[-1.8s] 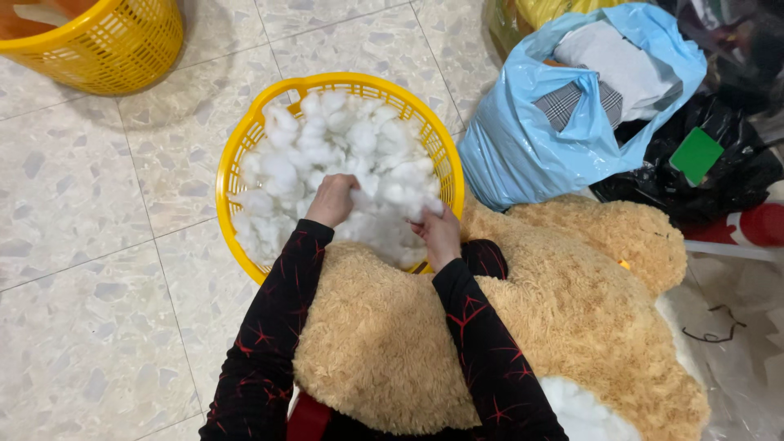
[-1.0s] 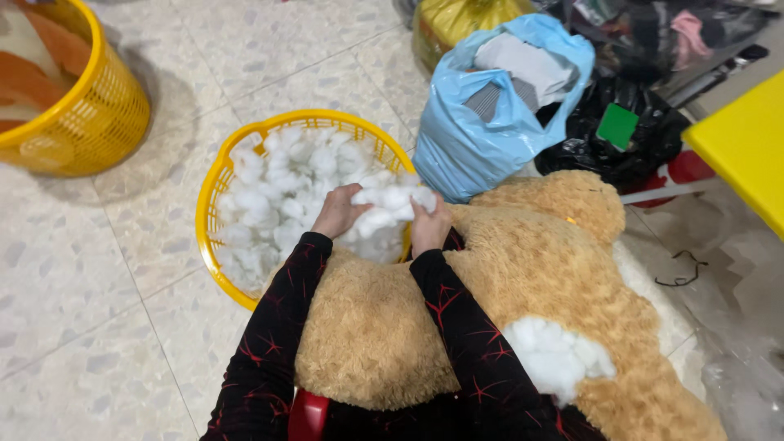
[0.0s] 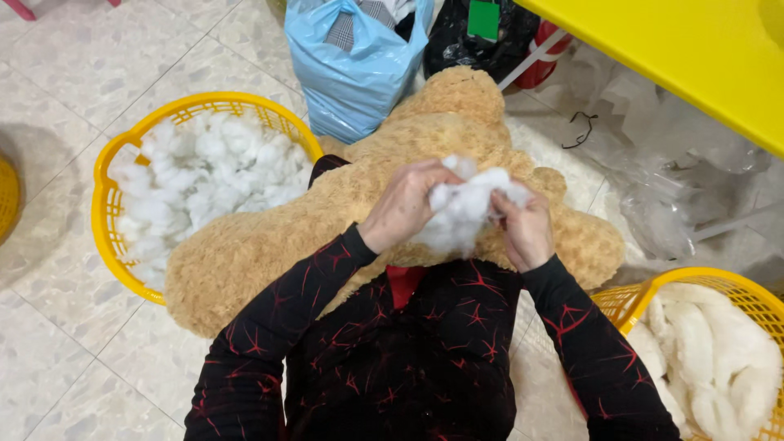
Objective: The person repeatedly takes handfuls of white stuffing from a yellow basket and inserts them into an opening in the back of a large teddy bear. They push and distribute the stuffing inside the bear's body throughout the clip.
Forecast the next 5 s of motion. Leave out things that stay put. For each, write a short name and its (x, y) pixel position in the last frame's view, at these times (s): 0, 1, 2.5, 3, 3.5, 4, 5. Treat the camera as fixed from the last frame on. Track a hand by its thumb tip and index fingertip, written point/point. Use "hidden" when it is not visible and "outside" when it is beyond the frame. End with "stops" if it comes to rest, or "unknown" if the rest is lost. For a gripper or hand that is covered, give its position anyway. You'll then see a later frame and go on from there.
large tan teddy bear: (410, 184) (430, 184) (420, 176) (421, 180) (414, 195) (415, 179) (415, 179)
left hand: (444, 194)/(459, 184) (432, 242)/(432, 199) (415, 229)/(429, 198) (416, 239)/(414, 211) (210, 92)/(205, 88) (223, 203)/(187, 190) (207, 192)/(206, 181)
right hand: (494, 194)/(492, 185) (451, 257)/(461, 218) (456, 239)/(446, 192) (458, 252)/(460, 221) (358, 157)/(351, 120) (280, 217)/(281, 201) (273, 126)/(273, 123)

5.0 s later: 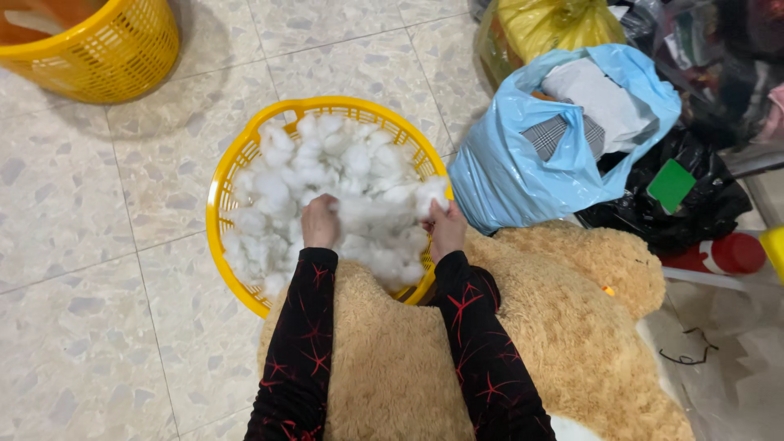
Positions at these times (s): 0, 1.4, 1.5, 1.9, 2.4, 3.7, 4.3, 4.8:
large tan teddy bear: (539, 337) (540, 354) (538, 352) (521, 337) (543, 343) (533, 342) stops
handful of white stuffing: (404, 202) outside (573, 434) hidden hidden hidden hidden hidden
handful of white stuffing: hidden hidden hidden hidden hidden hidden (400, 232) (422, 222)
left hand: (331, 214)/(336, 202) outside/(540, 430) outside/(542, 408) (486, 381)/(490, 359) (530, 406)/(559, 380) (384, 169)/(385, 164) (369, 245)/(386, 238) (352, 246)/(356, 248)
right hand: (432, 202)/(432, 197) outside outside/(566, 428) outside/(577, 435) (554, 436)/(586, 408) (381, 266)/(385, 256) (421, 220)/(424, 211) (443, 224)/(446, 220)

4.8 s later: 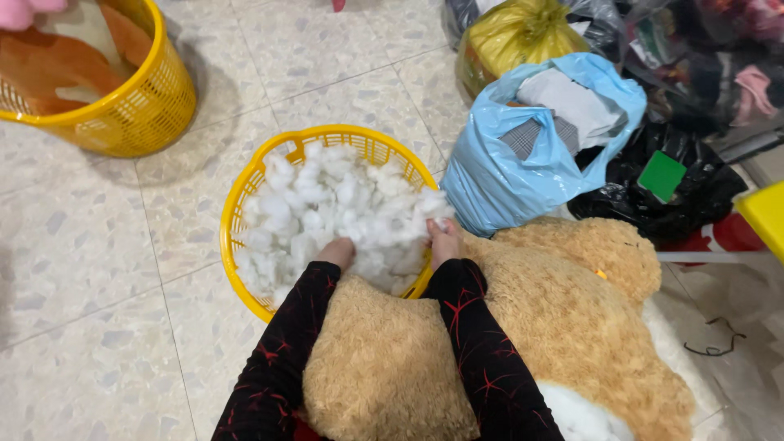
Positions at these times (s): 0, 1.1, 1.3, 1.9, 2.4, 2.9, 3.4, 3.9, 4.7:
large tan teddy bear: (527, 325) (527, 325) (527, 325) (535, 341) (528, 317) (507, 342) (492, 320) (492, 320) (538, 343)
handful of white stuffing: (410, 220) outside (601, 429) (564, 410) hidden hidden hidden hidden hidden
handful of white stuffing: hidden hidden hidden hidden hidden hidden hidden (366, 189) (559, 402)
left hand: (347, 249)/(351, 252) (605, 419)/(643, 413) (581, 420)/(614, 412) (532, 439)/(552, 416) (513, 380)/(511, 348) (465, 268)/(455, 249) (348, 228)/(349, 225) (374, 203)/(366, 170) (516, 422)/(518, 389)
right hand: (430, 219)/(433, 216) outside/(681, 435) (632, 428)/(629, 421) outside/(573, 438) (568, 435)/(603, 409) (558, 399)/(568, 383) (377, 272)/(382, 263) (357, 257)/(394, 190) (562, 421)/(568, 400)

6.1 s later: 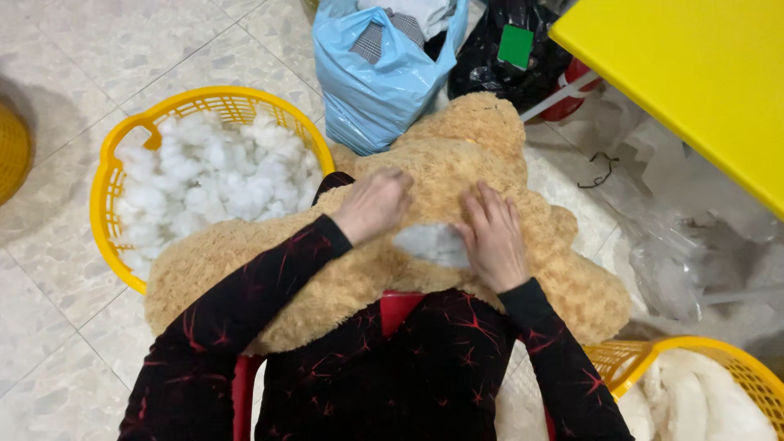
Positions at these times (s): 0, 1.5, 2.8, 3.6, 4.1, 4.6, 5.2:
large tan teddy bear: (429, 208) (391, 196) (434, 208) (437, 209) (441, 203) (453, 209) (435, 235)
handful of white stuffing: hidden (251, 142) (444, 251) (464, 250) hidden hidden hidden
left hand: (408, 200)/(401, 194) (243, 152)/(229, 144) (416, 293)/(420, 283) (432, 284)/(435, 237) (441, 238)/(460, 204) (430, 235)/(444, 213) (412, 211)/(387, 199)
right hand: (454, 225)/(468, 190) (268, 157)/(258, 129) (445, 294)/(436, 279) (442, 304)/(448, 265) (457, 235)/(473, 204) (492, 211)/(499, 211) (467, 216)/(477, 194)

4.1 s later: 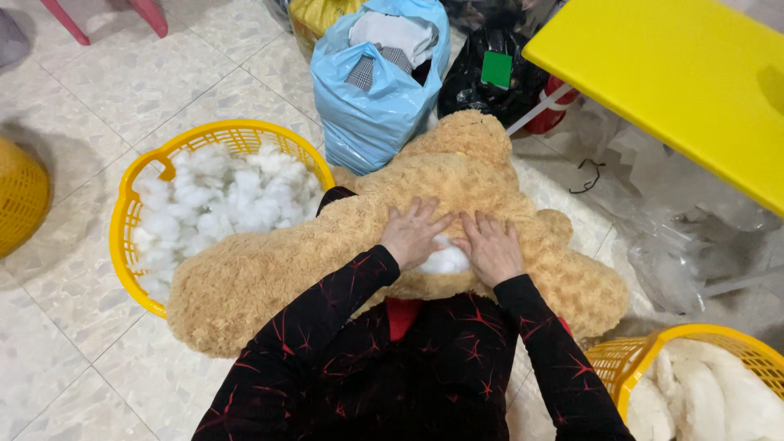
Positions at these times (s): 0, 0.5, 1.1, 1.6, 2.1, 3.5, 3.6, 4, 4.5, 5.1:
large tan teddy bear: (435, 214) (447, 219) (434, 252) (442, 233) (436, 226) (445, 226) (445, 225) (440, 219) (442, 239) (441, 236)
left hand: (436, 245)/(451, 211) (426, 244)/(438, 221) (410, 230)/(385, 221) (413, 200)/(407, 202) (427, 210)/(418, 187) (424, 212)/(430, 197) (427, 231)/(430, 200) (426, 190)/(429, 187) (427, 243)/(443, 237) (432, 229)/(426, 233)
right hand: (452, 241)/(464, 211) (482, 217)/(489, 217) (463, 230)/(470, 209) (467, 188)/(487, 177) (448, 206)/(448, 190) (461, 226)/(478, 206) (466, 224)/(480, 210) (477, 192)/(483, 192) (476, 250)/(477, 251) (469, 228)/(465, 229)

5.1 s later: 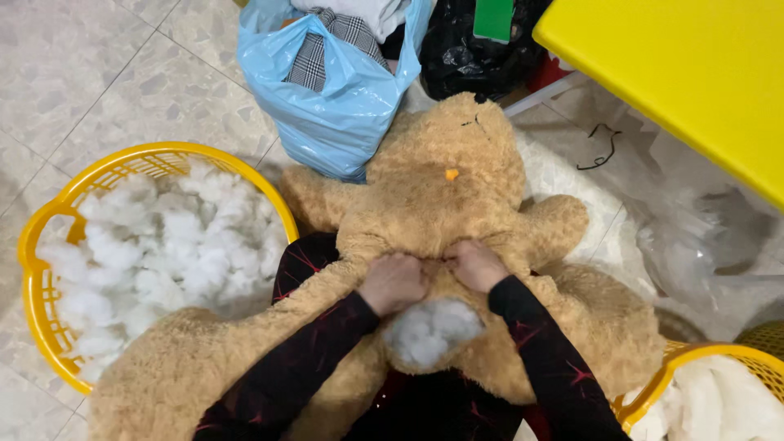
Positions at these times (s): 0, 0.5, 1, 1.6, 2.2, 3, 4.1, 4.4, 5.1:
handful of white stuffing: hidden hidden hidden (238, 256) (213, 259) (216, 229) (496, 343) (465, 334) (449, 320)
left hand: (416, 279)/(410, 279) (426, 293)/(398, 244) (258, 322)/(255, 334) (221, 256)/(218, 253) (209, 278)/(199, 258) (132, 253)/(139, 260) (455, 377)/(460, 369) (431, 379)/(438, 359) (407, 332)/(402, 334)
right hand: (460, 261)/(456, 260) (438, 275)/(447, 232) (284, 252)/(281, 214) (246, 267)/(242, 227) (221, 249)/(216, 229) (248, 207)/(244, 207) (525, 339)/(536, 342) (473, 380)/(471, 353) (486, 348)/(489, 345)

